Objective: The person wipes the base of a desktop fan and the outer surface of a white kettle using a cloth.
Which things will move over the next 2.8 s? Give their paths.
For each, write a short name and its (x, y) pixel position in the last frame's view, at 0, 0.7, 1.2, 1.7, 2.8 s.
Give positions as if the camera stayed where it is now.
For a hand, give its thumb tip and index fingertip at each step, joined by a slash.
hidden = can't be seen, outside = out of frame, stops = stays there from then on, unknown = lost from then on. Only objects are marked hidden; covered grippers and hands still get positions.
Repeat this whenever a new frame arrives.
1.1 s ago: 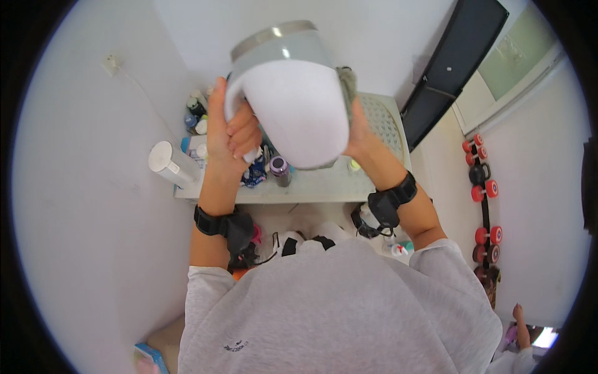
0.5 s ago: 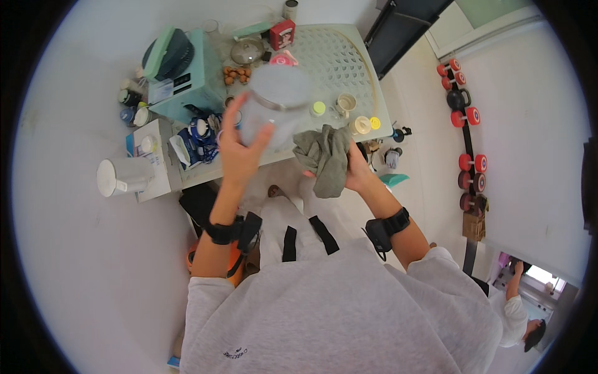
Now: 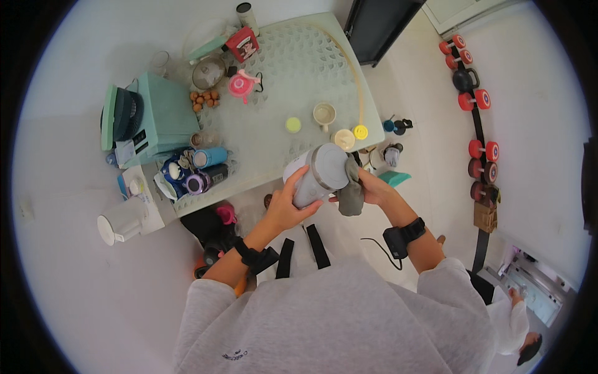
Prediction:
white kettle with grey lid: (316, 175) (286, 72) (286, 78) (268, 164) (242, 155)
grey-green cloth: (350, 190) (312, 73) (312, 81) (297, 164) (257, 147)
left hand: (315, 204)/(303, 166) (285, 81)/(268, 79) (285, 85)/(273, 84) (266, 171)/(256, 166) (243, 159)/(234, 157)
right hand: (345, 165)/(331, 167) (301, 62)/(299, 66) (303, 75)/(302, 77) (283, 154)/(292, 153) (248, 148)/(254, 137)

